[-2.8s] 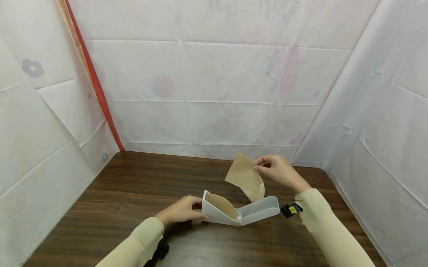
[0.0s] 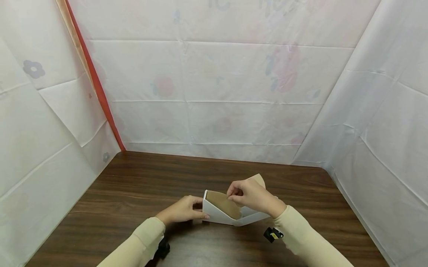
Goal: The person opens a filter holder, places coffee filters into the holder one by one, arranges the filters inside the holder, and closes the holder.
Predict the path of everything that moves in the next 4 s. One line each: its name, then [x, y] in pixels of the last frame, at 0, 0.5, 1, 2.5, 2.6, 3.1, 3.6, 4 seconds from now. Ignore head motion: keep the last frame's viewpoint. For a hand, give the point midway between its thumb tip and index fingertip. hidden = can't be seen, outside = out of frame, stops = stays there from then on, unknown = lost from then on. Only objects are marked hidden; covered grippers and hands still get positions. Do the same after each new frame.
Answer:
right hand: [223, 200] [221, 202] [220, 204] [227, 195] [230, 193] [243, 183] [254, 178] [260, 177]

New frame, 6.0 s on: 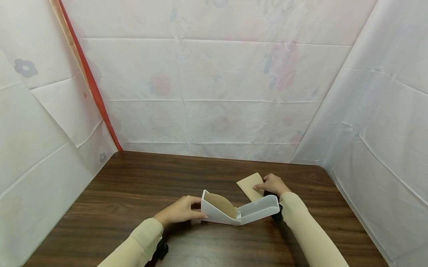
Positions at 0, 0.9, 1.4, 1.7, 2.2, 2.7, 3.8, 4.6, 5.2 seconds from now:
brown paper coffee filter: [251, 186] [251, 185] [251, 185] [252, 185] [252, 185] [254, 184] [253, 177] [249, 169] [241, 174]
right hand: [254, 185] [254, 187] [253, 189] [257, 187] [259, 186] [261, 185] [256, 171] [253, 163] [246, 168]

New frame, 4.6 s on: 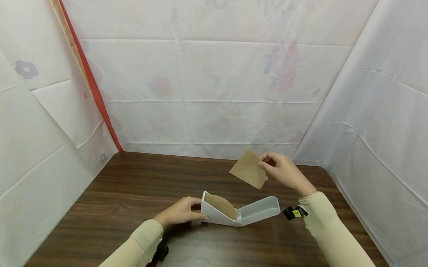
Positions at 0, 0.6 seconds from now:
brown paper coffee filter: [249, 170] [241, 175]
right hand: [253, 164] [246, 169]

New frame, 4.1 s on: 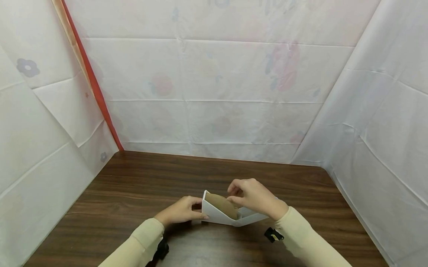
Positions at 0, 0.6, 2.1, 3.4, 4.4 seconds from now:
right hand: [223, 198] [241, 193] [266, 209] [244, 201] [215, 199]

